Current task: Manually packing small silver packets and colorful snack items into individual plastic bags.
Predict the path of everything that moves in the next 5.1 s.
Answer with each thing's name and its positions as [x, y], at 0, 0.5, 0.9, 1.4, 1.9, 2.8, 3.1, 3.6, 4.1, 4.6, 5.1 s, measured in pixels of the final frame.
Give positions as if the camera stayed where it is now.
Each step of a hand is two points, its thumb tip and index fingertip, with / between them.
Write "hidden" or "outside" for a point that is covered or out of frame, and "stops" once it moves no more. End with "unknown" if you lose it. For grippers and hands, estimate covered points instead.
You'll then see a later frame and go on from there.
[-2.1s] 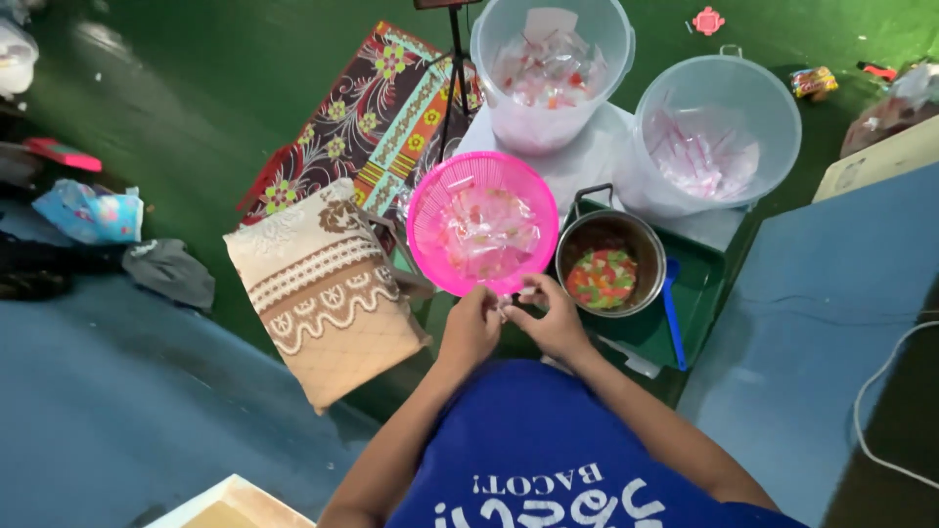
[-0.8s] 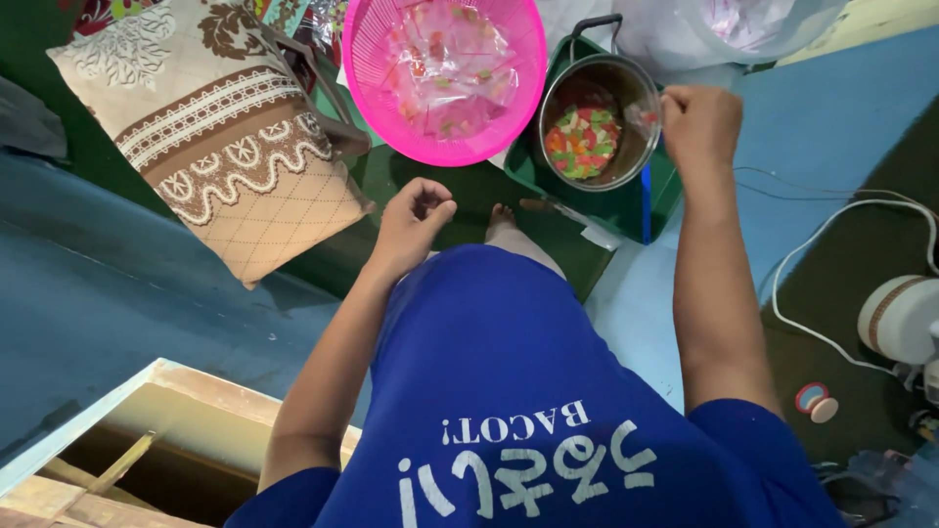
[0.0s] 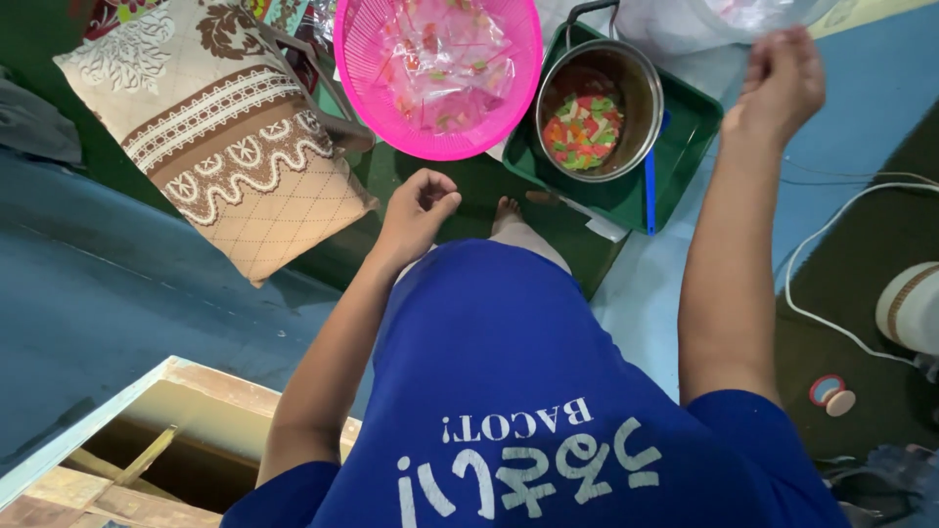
small clear zip bag: hidden hidden hidden [493, 167] [468, 190] [481, 185] [478, 187] [475, 188] [477, 184] [474, 185] [497, 175]
left hand: [454, 200]/[452, 193] [441, 113]/[441, 89] [435, 90]/[432, 88] [479, 163]/[476, 157] [458, 178]/[454, 175] [465, 174]/[460, 172] [460, 179]/[456, 178] [480, 203]/[473, 197] [487, 201]/[478, 197] [470, 191]/[468, 178] [474, 180]/[467, 167]
right hand: [777, 42]/[789, 28] [662, 120]/[665, 103] [567, 187]/[566, 177] [510, 164]/[507, 149] [476, 177]/[480, 169] [498, 182]/[497, 172] [499, 182]/[499, 167] [478, 201]/[483, 187] [489, 190]/[485, 185] [486, 185]/[499, 162] [534, 155]/[531, 146]

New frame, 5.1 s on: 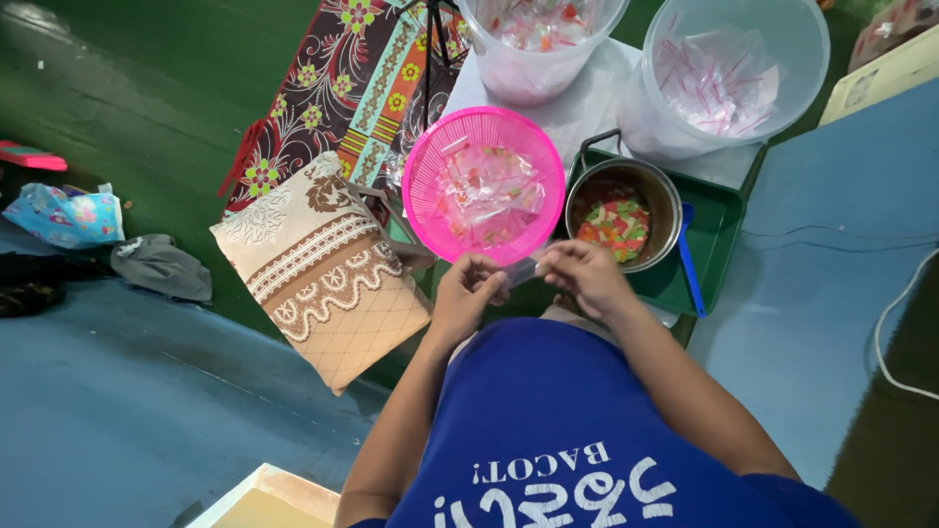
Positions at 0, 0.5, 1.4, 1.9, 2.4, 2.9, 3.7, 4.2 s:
small clear zip bag: [522, 271] [626, 213] hidden hidden hidden hidden hidden hidden
small clear zip bag: hidden hidden hidden hidden [558, 266] [498, 281] [522, 254] [526, 259]
left hand: [502, 277]/[496, 267] [500, 282]/[496, 275] [499, 224]/[498, 208] [504, 203]/[501, 202] [538, 262]/[540, 258] [491, 286]/[492, 275] [525, 282]/[523, 279] [531, 287]/[527, 286]
right hand: [553, 252]/[551, 245] [640, 208]/[643, 200] [752, 180]/[761, 161] [682, 270]/[679, 263] [571, 241]/[564, 229] [493, 280]/[497, 256] [537, 269]/[549, 265] [537, 272]/[536, 266]

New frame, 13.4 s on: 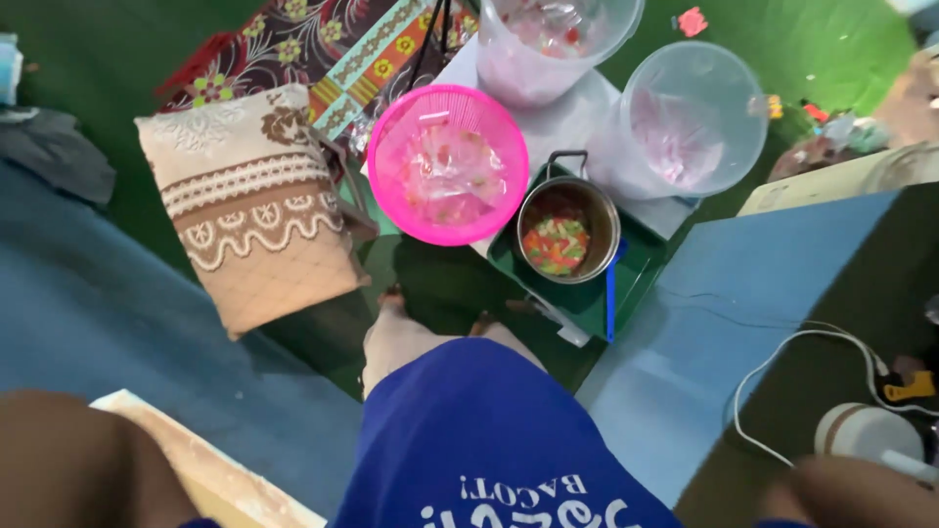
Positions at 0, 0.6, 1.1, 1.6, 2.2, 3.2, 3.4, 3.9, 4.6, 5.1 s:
small clear zip bag: hidden hidden hidden [469, 250] [456, 267] [536, 234] [533, 232] [534, 267] [527, 268] [527, 260]
right hand: [855, 347]/[815, 301] [499, 331]/[502, 318] [466, 306]/[467, 289] [460, 302]/[481, 235] [472, 269]/[474, 263] [558, 247]/[557, 242] [552, 249]/[551, 246] [537, 250]/[538, 252] [531, 248]/[531, 251] [530, 245]/[530, 244]

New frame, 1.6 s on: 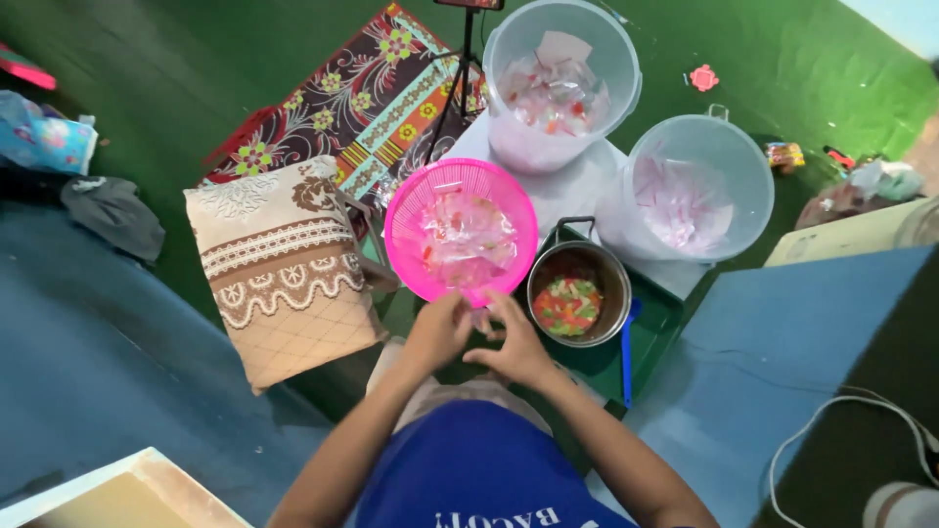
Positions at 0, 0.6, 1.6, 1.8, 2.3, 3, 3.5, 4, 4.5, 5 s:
small clear zip bag: [474, 305] [462, 321] [540, 287] [538, 285] [539, 319] [532, 321] [532, 313] [523, 301] [500, 324] [470, 314]
left hand: [466, 318]/[467, 310] [454, 338]/[453, 331] [453, 130]/[457, 83] [443, 90]/[456, 40] [460, 71]/[463, 50] [465, 78]/[467, 52] [464, 92]/[449, 55] [508, 295]/[512, 292] [487, 337]/[487, 334] [461, 335]/[459, 328]
right hand: [466, 356]/[485, 290] [477, 324]/[480, 317] [562, 300]/[561, 294] [556, 301]/[555, 298] [542, 302]/[544, 304] [536, 301]/[537, 303] [534, 298]/[535, 296] [540, 312]/[539, 302] [519, 332]/[536, 319] [458, 326]/[469, 323]

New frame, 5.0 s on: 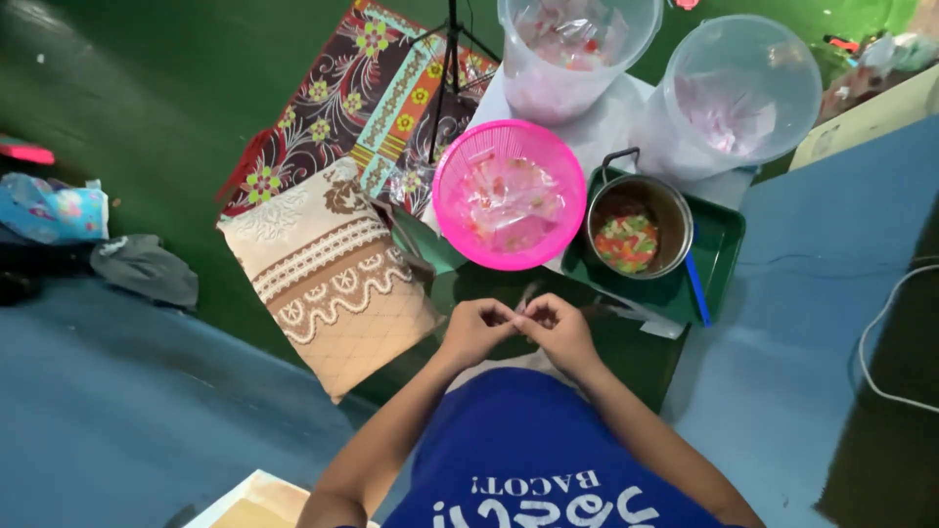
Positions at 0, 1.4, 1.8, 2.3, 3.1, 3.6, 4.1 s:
small clear zip bag: [524, 304] [571, 269] [675, 194] [663, 203] hidden hidden hidden
small clear zip bag: hidden hidden hidden hidden hidden [528, 251] [536, 287]
left hand: [520, 327]/[515, 321] [555, 293]/[546, 284] [514, 321]/[513, 315] [484, 308]/[482, 303] [487, 225]/[485, 223] [521, 263]/[524, 255] [531, 309]/[527, 293]
right hand: [515, 319]/[525, 314] [608, 262]/[607, 255] [704, 196]/[705, 188] [679, 195]/[681, 184] [724, 173]/[747, 151] [550, 285]/[585, 227] [547, 289]/[544, 278]

